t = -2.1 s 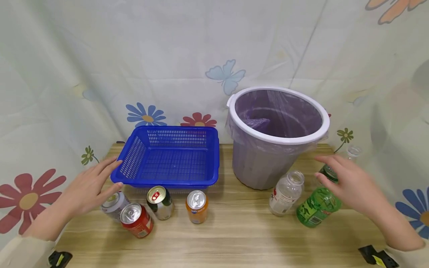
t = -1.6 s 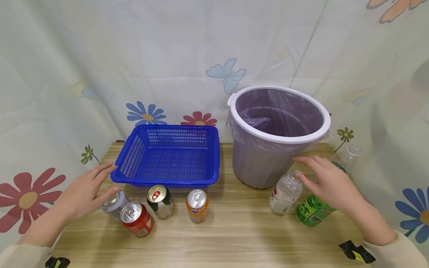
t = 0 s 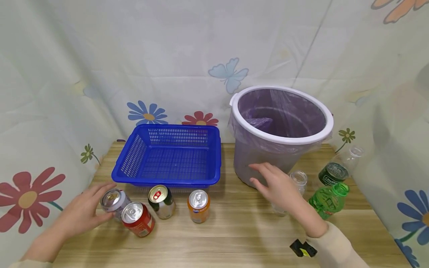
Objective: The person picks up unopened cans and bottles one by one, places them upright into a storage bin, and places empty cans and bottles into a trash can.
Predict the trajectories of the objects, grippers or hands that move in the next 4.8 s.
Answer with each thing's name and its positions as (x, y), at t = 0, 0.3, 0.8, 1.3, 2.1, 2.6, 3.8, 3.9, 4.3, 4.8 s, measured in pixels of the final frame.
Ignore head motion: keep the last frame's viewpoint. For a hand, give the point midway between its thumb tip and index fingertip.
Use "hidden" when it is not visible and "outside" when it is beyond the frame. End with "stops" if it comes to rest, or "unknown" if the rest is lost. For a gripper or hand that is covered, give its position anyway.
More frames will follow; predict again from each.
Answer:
left hand: (123, 197) (124, 198) (127, 199) (128, 199) (131, 200) stops
right hand: (252, 172) (247, 173) (242, 171) (236, 166) (230, 160) (225, 157) (220, 156) (220, 157) stops

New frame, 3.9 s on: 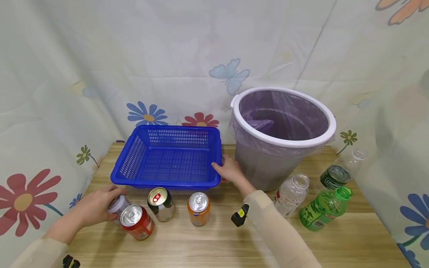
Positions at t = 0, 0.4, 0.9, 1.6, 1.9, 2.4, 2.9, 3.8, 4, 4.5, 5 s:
silver-white can: (119, 206) (119, 206) (120, 206) (121, 206) (121, 206) (118, 205) (113, 203) (100, 193) (102, 187) (109, 179) (122, 171)
left hand: (130, 203) (130, 204) (130, 205) (131, 205) (131, 204) (129, 202) (121, 200) (109, 190) (110, 184) (116, 175) (128, 166)

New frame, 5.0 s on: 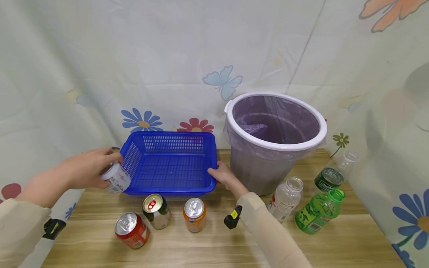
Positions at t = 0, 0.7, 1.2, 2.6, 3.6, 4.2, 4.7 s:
silver-white can: (116, 177) (131, 170) (139, 169) (143, 168) (140, 170) (140, 167) (141, 166)
left hand: (123, 173) (139, 165) (146, 164) (152, 164) (148, 165) (149, 162) (150, 161)

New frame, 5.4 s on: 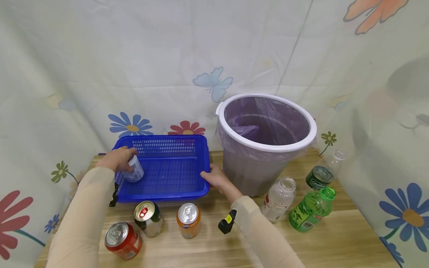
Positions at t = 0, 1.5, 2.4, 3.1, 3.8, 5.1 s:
silver-white can: (132, 169) (136, 158) (137, 156) stops
left hand: (141, 162) (144, 150) (145, 148) (146, 149) (145, 144) (148, 160)

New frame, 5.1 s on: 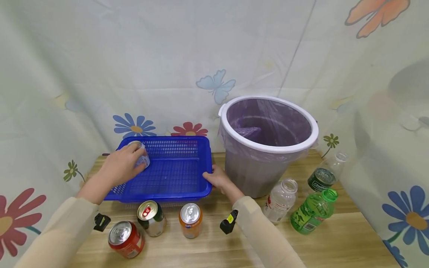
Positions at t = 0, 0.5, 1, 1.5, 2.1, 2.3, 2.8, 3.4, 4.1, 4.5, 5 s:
left hand: (151, 160) (149, 171) (144, 185) (146, 195) (145, 211) (145, 216) (143, 227) (142, 232) stops

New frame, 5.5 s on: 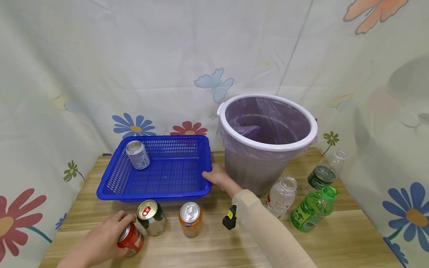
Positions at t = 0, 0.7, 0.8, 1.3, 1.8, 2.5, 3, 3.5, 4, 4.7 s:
red soda can: (130, 238) (121, 232) (120, 231) (115, 224) (115, 216) (116, 200) (116, 188) (116, 181) (118, 176) (123, 167)
left hand: (140, 232) (131, 227) (130, 226) (126, 219) (125, 211) (125, 195) (125, 186) (125, 177) (126, 172) (131, 163)

